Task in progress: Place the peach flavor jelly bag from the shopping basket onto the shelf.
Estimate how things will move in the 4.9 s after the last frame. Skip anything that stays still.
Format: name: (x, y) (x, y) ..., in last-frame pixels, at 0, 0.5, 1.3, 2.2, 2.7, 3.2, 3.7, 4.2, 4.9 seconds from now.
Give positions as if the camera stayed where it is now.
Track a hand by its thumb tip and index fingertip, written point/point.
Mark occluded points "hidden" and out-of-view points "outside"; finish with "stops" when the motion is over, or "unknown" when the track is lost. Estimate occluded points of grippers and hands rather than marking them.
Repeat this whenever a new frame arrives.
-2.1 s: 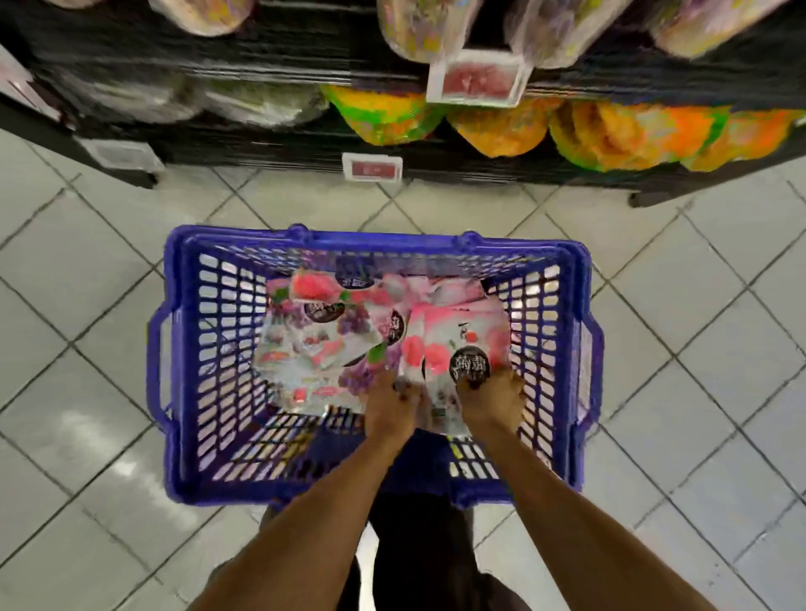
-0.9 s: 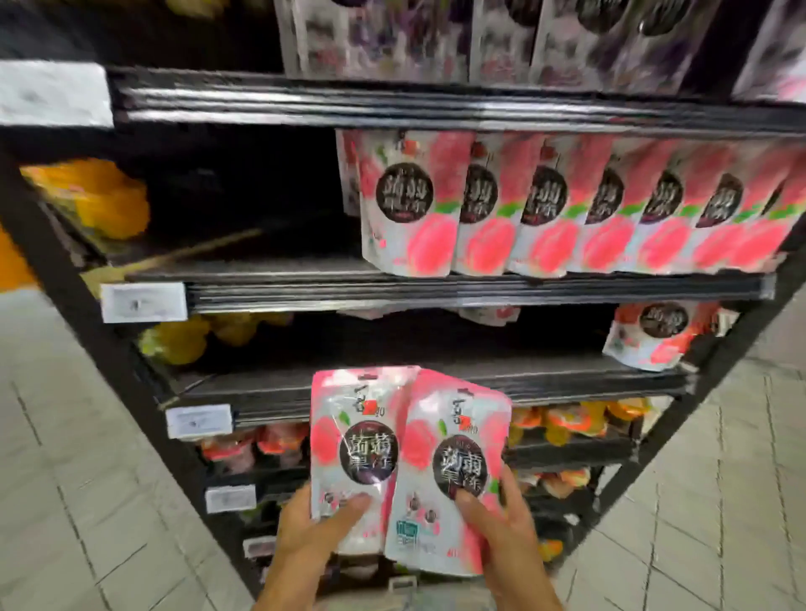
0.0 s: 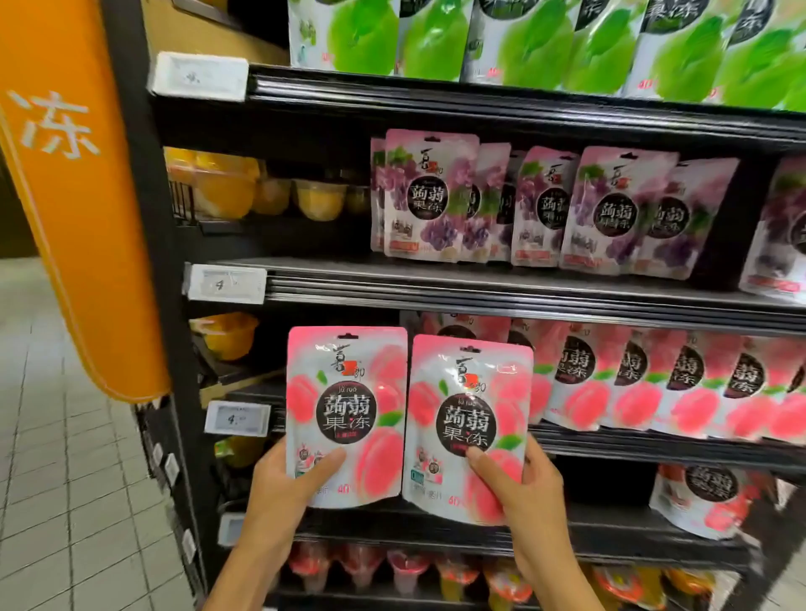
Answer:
pink peach jelly bag: (466, 428) (411, 391) (391, 354) (411, 352) stops
pink peach jelly bag: (345, 416) (321, 406) (321, 408) (318, 413) (341, 402) (345, 363) (361, 357) (355, 352) (344, 332)
left hand: (354, 461)/(334, 430) (307, 447)/(305, 421) (302, 445)/(304, 418) (302, 450)/(303, 426) (327, 434)/(327, 413) (323, 400)/(302, 355) (364, 438)/(362, 385) (367, 442)/(365, 395) (363, 474)/(374, 462)
right hand: (467, 457)/(480, 427) (401, 410)/(417, 395) (380, 353)/(404, 365) (424, 394)/(429, 375) (411, 386)/(416, 381) (355, 374)/(367, 353) (383, 377)/(388, 361) (383, 383)/(383, 376) (431, 452)/(424, 457)

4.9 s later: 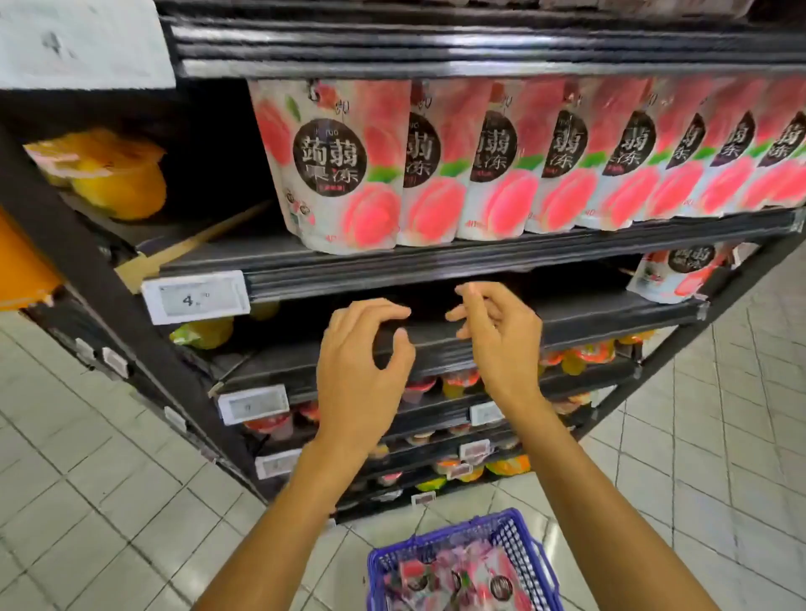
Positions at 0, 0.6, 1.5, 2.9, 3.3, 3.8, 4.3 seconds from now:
pink peach jelly bag: (501, 583) (501, 583) (497, 585) (512, 509) (515, 399) (379, 277) (263, 192)
pink peach jelly bag: (413, 573) (413, 573) (427, 565) (446, 534) (404, 456) (183, 362) (156, 359)
left hand: (402, 328)/(409, 311) (471, 583)/(477, 581) (426, 600)/(416, 562) (463, 558)/(444, 546) (442, 487)/(397, 456) (221, 405)/(194, 364) (180, 406)/(172, 352)
right hand: (470, 285)/(457, 293) (542, 548)/(539, 556) (494, 603)/(517, 581) (524, 539)/(515, 524) (522, 455)/(500, 414) (388, 340)/(401, 303) (263, 239)/(293, 223)

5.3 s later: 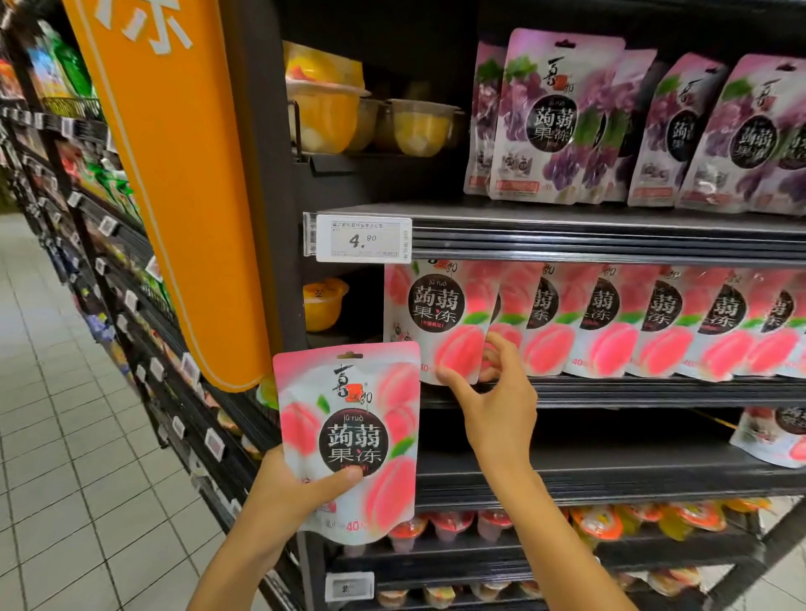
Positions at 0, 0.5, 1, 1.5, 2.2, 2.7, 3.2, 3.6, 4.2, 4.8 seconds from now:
pink peach jelly bag: (351, 443) (353, 437) (374, 415) (410, 361) (389, 320) (379, 317) (370, 318) stops
left hand: (363, 482)/(353, 435) (367, 479)/(358, 438) (388, 447)/(378, 408) (376, 361)/(352, 343) (412, 416)/(377, 358) (398, 408)/(367, 350) (395, 420)/(374, 372) (442, 410)/(437, 371) (491, 409)/(494, 375) (542, 410)/(535, 363)
right hand: (438, 366)/(478, 333) (431, 362)/(469, 336) (459, 360)/(453, 352) (443, 371)/(454, 337) (414, 338)/(428, 302) (417, 354)/(427, 322) (443, 364)/(447, 346) (510, 364)/(512, 352) (530, 349)/(527, 352) (587, 345)/(582, 347)

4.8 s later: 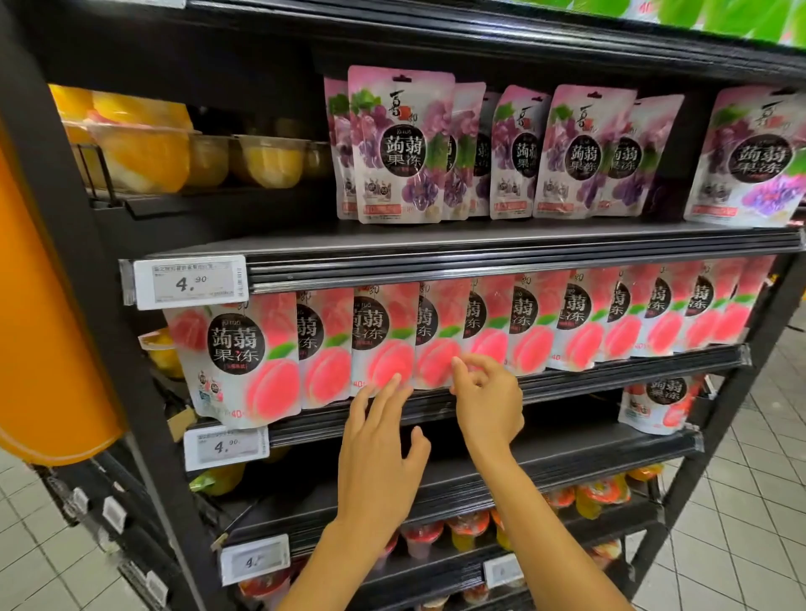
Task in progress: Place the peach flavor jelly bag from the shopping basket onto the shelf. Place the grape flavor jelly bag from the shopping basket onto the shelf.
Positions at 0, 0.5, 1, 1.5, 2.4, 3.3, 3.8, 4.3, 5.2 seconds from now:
left hand: (418, 424)/(410, 379) (458, 414)/(449, 369) (498, 405)/(489, 361) (545, 404)/(537, 363) (599, 407)/(589, 368) (622, 440)/(611, 410) outside outside outside
right hand: (460, 353)/(459, 355) (501, 348)/(505, 352) (548, 340)/(553, 346) (571, 340)/(565, 346) (641, 349)/(637, 345) (649, 373)/(646, 376) outside outside outside

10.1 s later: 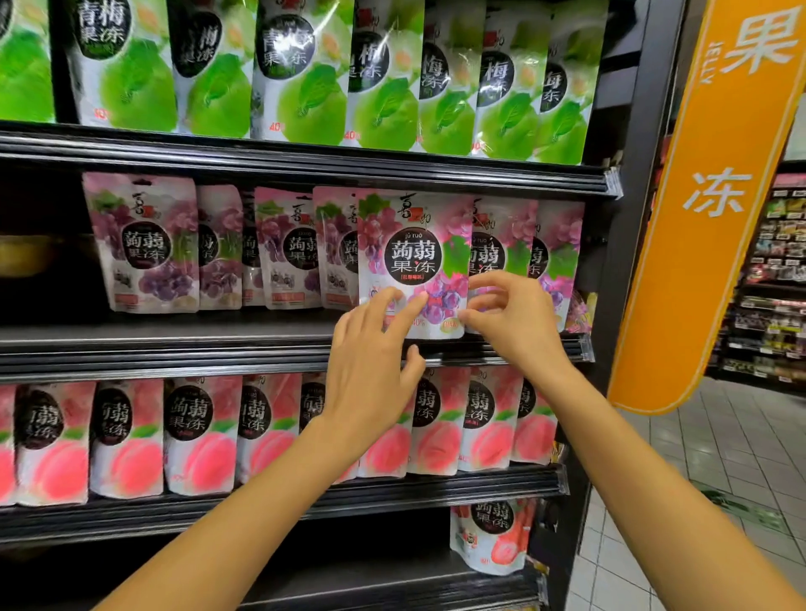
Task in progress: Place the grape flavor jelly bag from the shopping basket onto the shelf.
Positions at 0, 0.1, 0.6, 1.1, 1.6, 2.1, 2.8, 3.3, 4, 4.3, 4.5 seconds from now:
purple grape jelly bag: (414, 262) (412, 262) (421, 261) (431, 262) stops
purple grape jelly bag: hidden hidden hidden hidden hidden outside outside outside outside outside (15, 581)
purple grape jelly bag: hidden hidden hidden hidden hidden outside outside outside outside outside (312, 577)
left hand: (410, 344)/(417, 294) (412, 343)/(417, 294) (417, 343)/(422, 291) (431, 345)/(436, 297) (400, 386)/(414, 369) outside outside outside outside outside outside/(143, 533)
right hand: (459, 314)/(464, 288) (458, 312)/(461, 288) (460, 305)/(465, 280) (475, 306)/(496, 284) (453, 343)/(458, 339) outside outside outside outside outside outside

